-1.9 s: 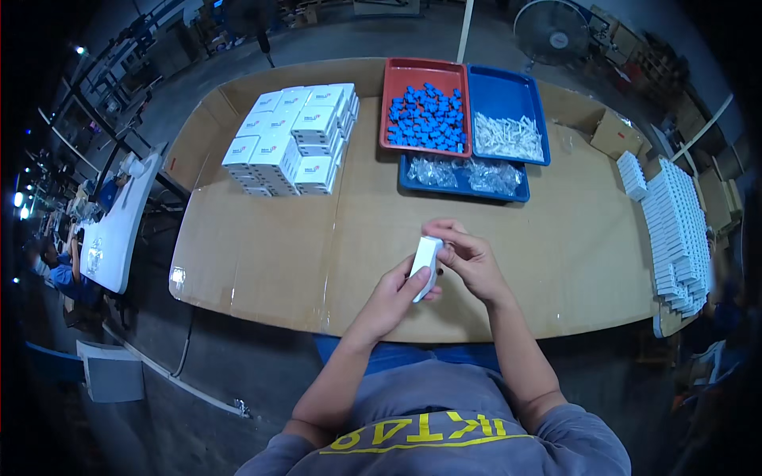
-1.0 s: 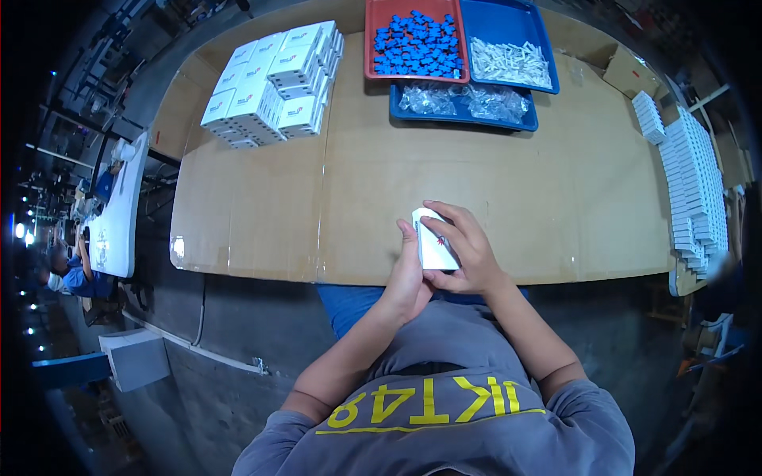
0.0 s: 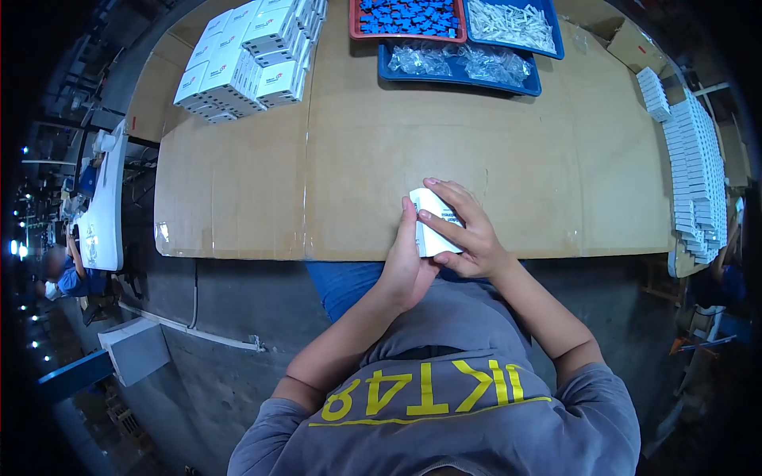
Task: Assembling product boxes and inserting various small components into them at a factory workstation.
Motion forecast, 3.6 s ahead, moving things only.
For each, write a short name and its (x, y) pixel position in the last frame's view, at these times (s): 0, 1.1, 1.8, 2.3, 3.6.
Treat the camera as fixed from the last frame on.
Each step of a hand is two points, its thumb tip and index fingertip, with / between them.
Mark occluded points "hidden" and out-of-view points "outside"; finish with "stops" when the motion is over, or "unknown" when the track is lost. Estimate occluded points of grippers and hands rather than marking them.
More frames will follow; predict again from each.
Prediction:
white square plastic base with molded interior: (420, 226) (423, 224) (428, 204) (426, 206) (403, 203)
flat white square cover plate: (437, 224) (434, 226) (441, 208) (438, 207) (413, 203)
left hand: (403, 198)/(443, 194) (417, 205)/(439, 205) (421, 190)/(446, 191) (418, 190)/(442, 191) (420, 204)/(392, 164)
right hand: (434, 262)/(420, 215) (432, 230)/(424, 190) (436, 236)/(434, 178) (442, 233)/(433, 181) (427, 222)/(420, 192)

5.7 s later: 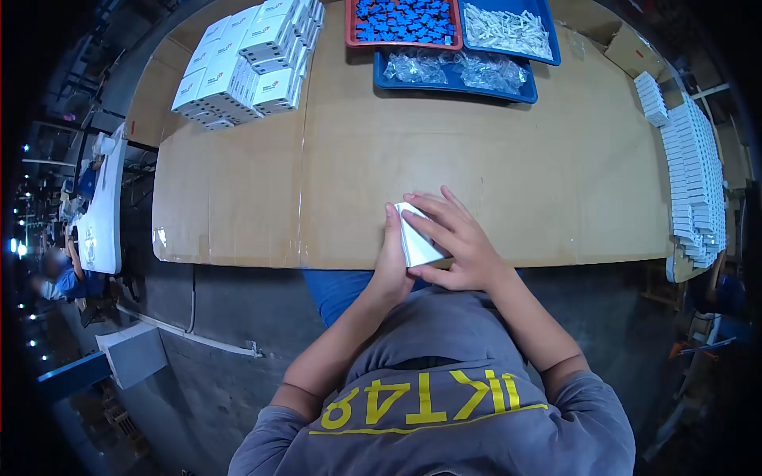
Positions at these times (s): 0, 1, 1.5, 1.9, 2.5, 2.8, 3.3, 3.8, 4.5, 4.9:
white square plastic base with molded interior: (405, 237) (390, 206) (391, 205) (388, 207) (407, 215) (397, 206) (388, 208) (404, 208) (397, 218) (402, 219)
flat white square cover plate: (420, 237) (410, 212) (408, 211) (404, 212) (418, 206) (409, 208) (402, 205) (416, 213) (410, 219) (416, 219)
left hand: (379, 205)/(423, 197) (396, 204)/(398, 187) (394, 203)/(406, 196) (389, 208)/(404, 203) (425, 234)/(383, 175) (388, 202)/(383, 175) (380, 208)/(381, 173) (411, 226)/(388, 174) (402, 235)/(393, 189) (403, 238)/(397, 187)
right hand: (416, 269)/(408, 210) (432, 233)/(422, 191) (419, 233)/(415, 201) (419, 231)/(410, 205) (424, 207)/(411, 205) (405, 232)/(409, 196) (411, 233)/(408, 198) (432, 213)/(417, 194) (406, 226)/(402, 200) (418, 224)/(412, 196)

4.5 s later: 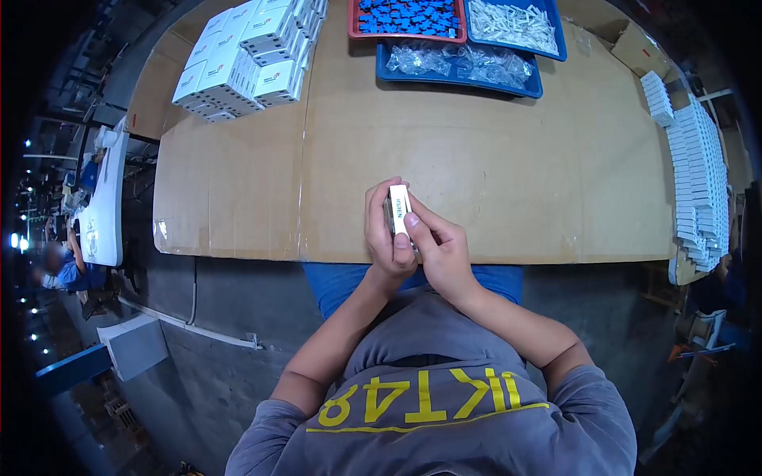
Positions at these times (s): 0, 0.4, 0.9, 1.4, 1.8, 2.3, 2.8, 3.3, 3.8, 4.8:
white square plastic base with molded interior: (398, 212) (403, 212) (405, 219) (421, 229) (446, 201) (403, 192) (400, 195) (407, 203) (401, 201) (418, 210)
flat white square cover plate: (411, 213) (417, 212) (420, 213) (434, 229) (458, 199) (419, 198) (415, 201) (418, 200) (415, 203) (430, 205)
left hand: (402, 229)/(394, 182) (403, 232)/(399, 180) (380, 187)/(420, 177) (402, 192)/(446, 200) (451, 220)/(418, 169) (409, 193)/(411, 177) (405, 196)/(416, 190) (414, 218)/(398, 170) (390, 190)/(396, 165) (441, 232)/(404, 169)
right hand: (406, 219)/(403, 193) (418, 217)/(413, 189) (415, 244)/(424, 182) (414, 267)/(424, 203) (497, 198)/(443, 172) (429, 226)/(428, 192) (428, 221)/(425, 194) (439, 207)/(423, 191) (412, 231)/(415, 192) (434, 199)/(423, 195)

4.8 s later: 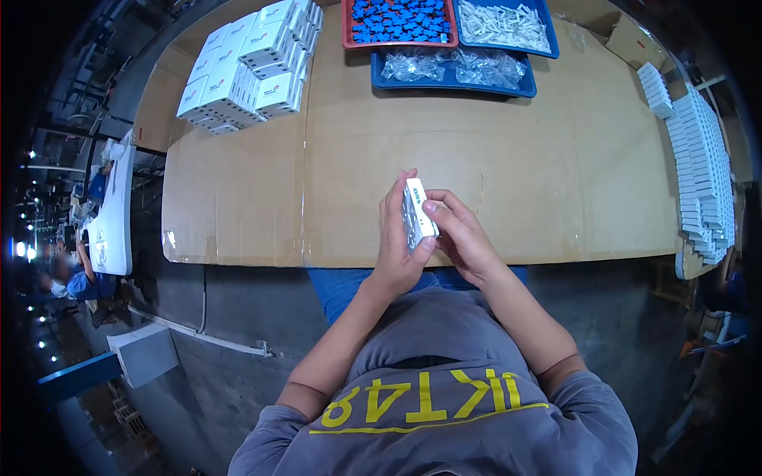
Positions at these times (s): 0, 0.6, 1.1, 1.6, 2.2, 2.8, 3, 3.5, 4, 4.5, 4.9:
white square plastic base with molded interior: (414, 214) (400, 214) (398, 204) (416, 234) (430, 225) (411, 214) (406, 221) (407, 214) (416, 240) (426, 238) (401, 213)
flat white square cover plate: (426, 208) (414, 217) (411, 211) (427, 234) (436, 222) (418, 211) (414, 217) (416, 209) (427, 241) (435, 233) (463, 190)
left hand: (437, 234)/(400, 175) (405, 232)/(391, 183) (400, 220)/(387, 176) (401, 204)/(434, 203) (420, 195)/(447, 205) (438, 240)/(398, 177) (437, 236)/(396, 182) (413, 234)/(396, 181) (404, 202)/(443, 207) (407, 203)/(444, 211) (383, 207)/(392, 186)
right hand: (429, 202)/(420, 199) (412, 221)/(406, 195) (424, 210)/(411, 196) (415, 262)/(414, 207) (457, 229)/(430, 192) (423, 215)/(418, 197) (414, 221)/(408, 197) (423, 215)/(412, 198) (416, 270)/(417, 209) (444, 248)/(445, 193) (459, 205)/(475, 195)

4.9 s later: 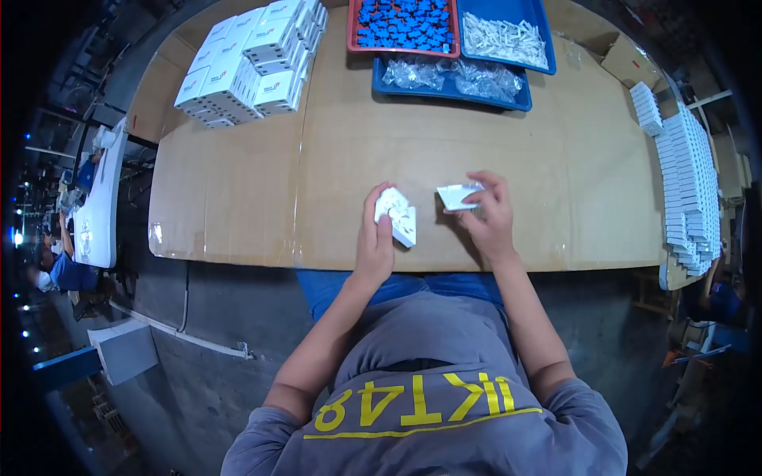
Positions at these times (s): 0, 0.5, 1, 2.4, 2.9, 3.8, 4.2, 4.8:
white square plastic base with molded interior: (396, 217) (398, 208) (404, 177) stops
flat white square cover plate: (460, 196) (455, 207) (455, 172) stops
small clear plastic bag: hidden hidden (490, 93) (428, 187) (420, 198) (416, 211) (407, 212) (414, 213)
left hand: (378, 211)/(387, 190) (399, 252)/(399, 224) (412, 217)/(405, 187) (411, 183)/(419, 184) (403, 189)/(416, 187) (400, 197)/(405, 187) (393, 196)/(394, 186) (422, 228)/(416, 192)
right hand: (453, 211)/(469, 202) (450, 232)/(454, 219) (475, 94)/(482, 94) (445, 187)/(442, 182) (437, 191)/(435, 190) (431, 214)/(428, 211) (428, 209)/(425, 212) (426, 209)/(423, 213)

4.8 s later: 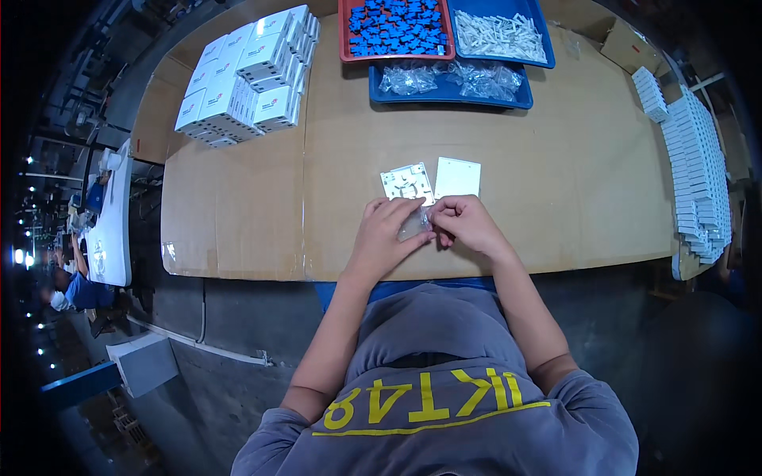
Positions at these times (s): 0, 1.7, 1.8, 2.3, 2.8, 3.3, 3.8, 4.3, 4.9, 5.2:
small clear plastic bag: (420, 221) (427, 216) (427, 215) (425, 224) (423, 232) (429, 239) (431, 239) (425, 235) (430, 241) (431, 243)
left hand: (428, 236)/(420, 201) (418, 225)/(428, 207) (417, 223)/(426, 206) (412, 232)/(421, 246) (421, 218)/(439, 233) (423, 216)/(445, 223) (421, 224)/(448, 230) (411, 216)/(444, 232) (418, 222)/(449, 235) (420, 223)/(452, 236)
right hand: (432, 217)/(429, 221) (442, 206)/(439, 209) (440, 215)/(437, 213) (438, 225)/(433, 216) (431, 232)/(430, 230) (431, 214)/(413, 222) (453, 185)/(439, 199) (517, 43)/(515, 39) (502, 26)/(510, 24) (492, 27)/(498, 26)

